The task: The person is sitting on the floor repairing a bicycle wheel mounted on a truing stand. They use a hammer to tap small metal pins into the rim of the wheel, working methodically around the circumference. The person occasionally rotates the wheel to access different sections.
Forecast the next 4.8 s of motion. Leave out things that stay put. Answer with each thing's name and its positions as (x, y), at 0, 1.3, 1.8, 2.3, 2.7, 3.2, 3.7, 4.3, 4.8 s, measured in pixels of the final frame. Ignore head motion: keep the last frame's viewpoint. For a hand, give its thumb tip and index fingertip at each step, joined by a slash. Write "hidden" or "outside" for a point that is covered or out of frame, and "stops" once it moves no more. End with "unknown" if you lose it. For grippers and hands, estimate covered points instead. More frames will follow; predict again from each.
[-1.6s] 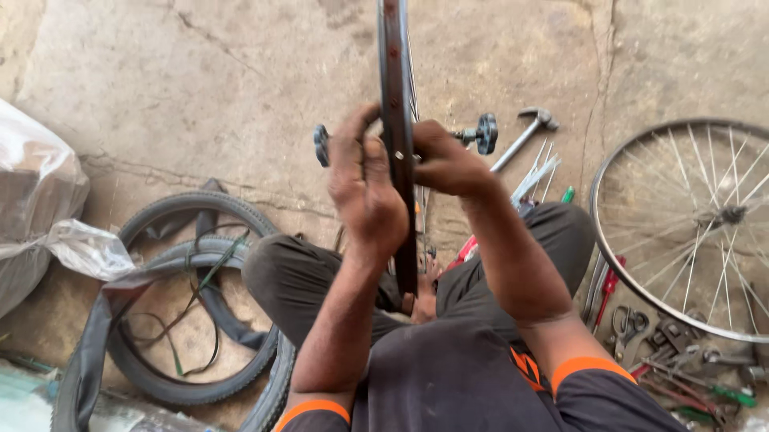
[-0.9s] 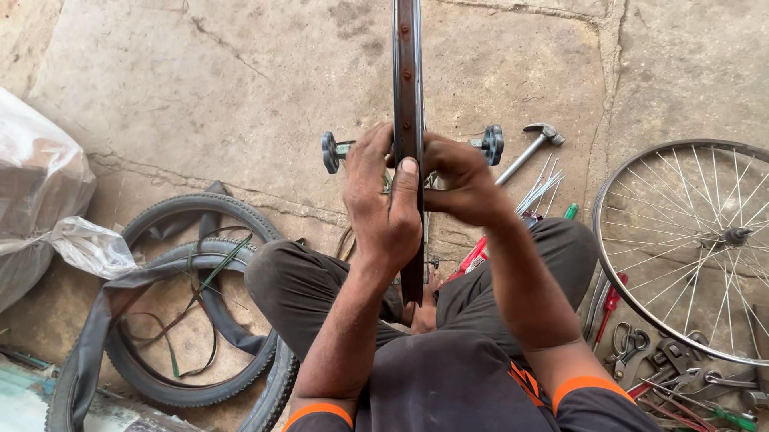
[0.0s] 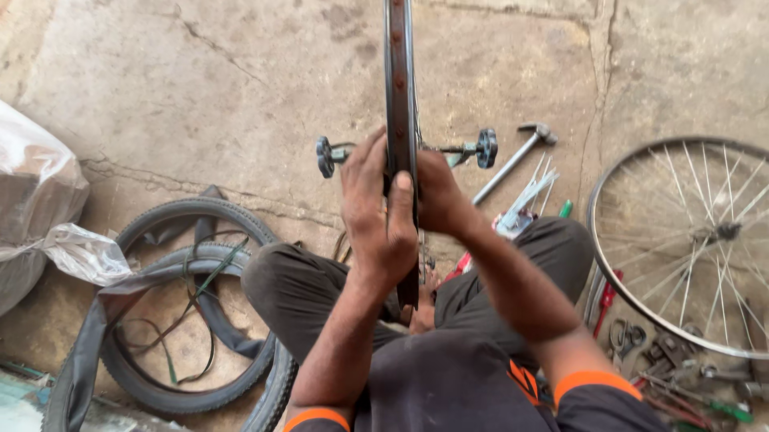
bicycle wheel with rusty rim and orange reflector: (402, 146) (401, 156) (399, 152) (390, 157) (389, 150) (395, 153) stops
small metal spoke key: hidden (425, 175) (416, 118) hidden hidden hidden hidden hidden hidden
left hand: (401, 177)/(387, 134) (398, 196)/(390, 166) (401, 189)/(387, 163) (387, 166)/(377, 132) (388, 175)/(379, 140) (395, 178)/(384, 143) (395, 182)/(386, 149) stops
right hand: (388, 181)/(393, 174) (430, 187)/(433, 178) (417, 131)/(421, 125) (411, 161)/(391, 149) (375, 174)/(381, 167) (382, 180)/(382, 168) (396, 200)/(394, 175) (386, 181)/(388, 171) (399, 198)/(397, 176)

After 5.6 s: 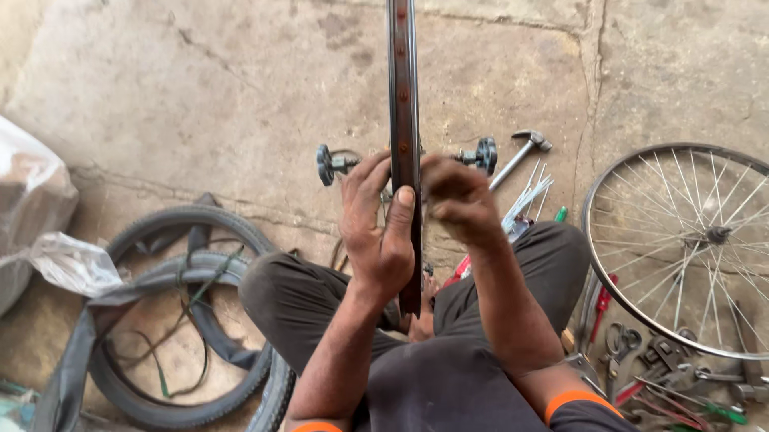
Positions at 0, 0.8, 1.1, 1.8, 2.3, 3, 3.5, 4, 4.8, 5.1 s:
bicycle wheel with rusty rim and orange reflector: (406, 156) (407, 163) (402, 160) (404, 157) (404, 156) (409, 157) (393, 148) (391, 135) (390, 144) (393, 147)
left hand: (406, 192)/(397, 161) (405, 190)/(396, 159) (401, 189)/(390, 157) (404, 191)/(394, 158) (407, 191)/(395, 158) (411, 186)/(401, 153) (409, 180)/(396, 145) (416, 185)/(402, 150) (413, 170)/(400, 139) (413, 169)/(400, 136)
right hand: (416, 204)/(411, 187) (413, 216)/(410, 190) (396, 191)/(401, 176) (390, 201)/(390, 186) (405, 200)/(409, 179) (429, 213)/(433, 194) (416, 179)/(419, 174) (422, 181)/(432, 168) (447, 183)/(421, 174) (421, 154)/(438, 164)

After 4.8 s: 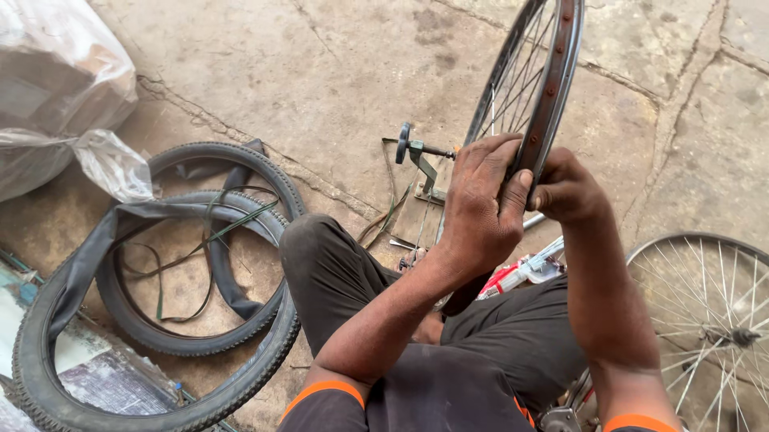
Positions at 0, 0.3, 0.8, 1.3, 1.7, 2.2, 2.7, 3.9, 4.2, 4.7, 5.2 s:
bicycle wheel with rusty rim and orange reflector: (511, 144) (511, 148) (516, 152) (524, 159) (516, 173) (489, 187) (500, 184) (476, 172) (472, 169) stops
small metal spoke key: hidden hidden hidden hidden hidden hidden hidden hidden hidden (483, 259) (494, 173)
left hand: (523, 176)/(523, 142) (523, 176)/(522, 139) (535, 173)/(530, 136) (533, 184)/(532, 146) (485, 189)/(495, 187) (441, 287)/(448, 282) (444, 295)/(465, 289) (439, 287)/(432, 264) (437, 271)/(434, 255) (432, 249)/(433, 239) (442, 165)/(450, 156)
right hand: (538, 200)/(511, 183) (518, 164)/(530, 179) (526, 194)/(529, 170) (521, 192)/(532, 167) (494, 196)/(519, 201) (450, 322)/(449, 304) (446, 329)/(459, 304) (436, 295)/(434, 279) (437, 290)/(433, 280) (487, 250)/(482, 248) (497, 180)/(502, 167)

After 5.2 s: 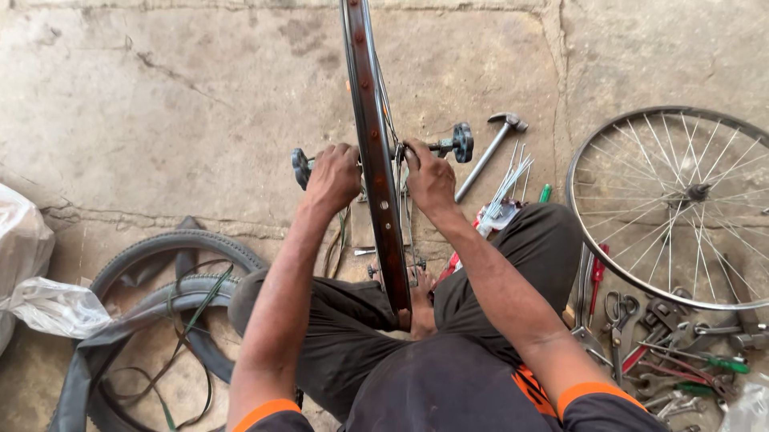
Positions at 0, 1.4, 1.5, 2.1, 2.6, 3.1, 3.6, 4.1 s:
left hand: (353, 166)/(357, 153) (397, 249)/(394, 262) (406, 253)/(396, 265) (388, 264)/(400, 251) (367, 81)/(375, 65) (384, 283)/(385, 281) (406, 303)/(401, 298) (410, 298)/(405, 289)
right hand: (410, 155)/(410, 141) (408, 157)/(405, 148) (408, 155)/(406, 151) (409, 156)/(408, 166) (409, 150)/(410, 145) (410, 149)/(412, 153) stops

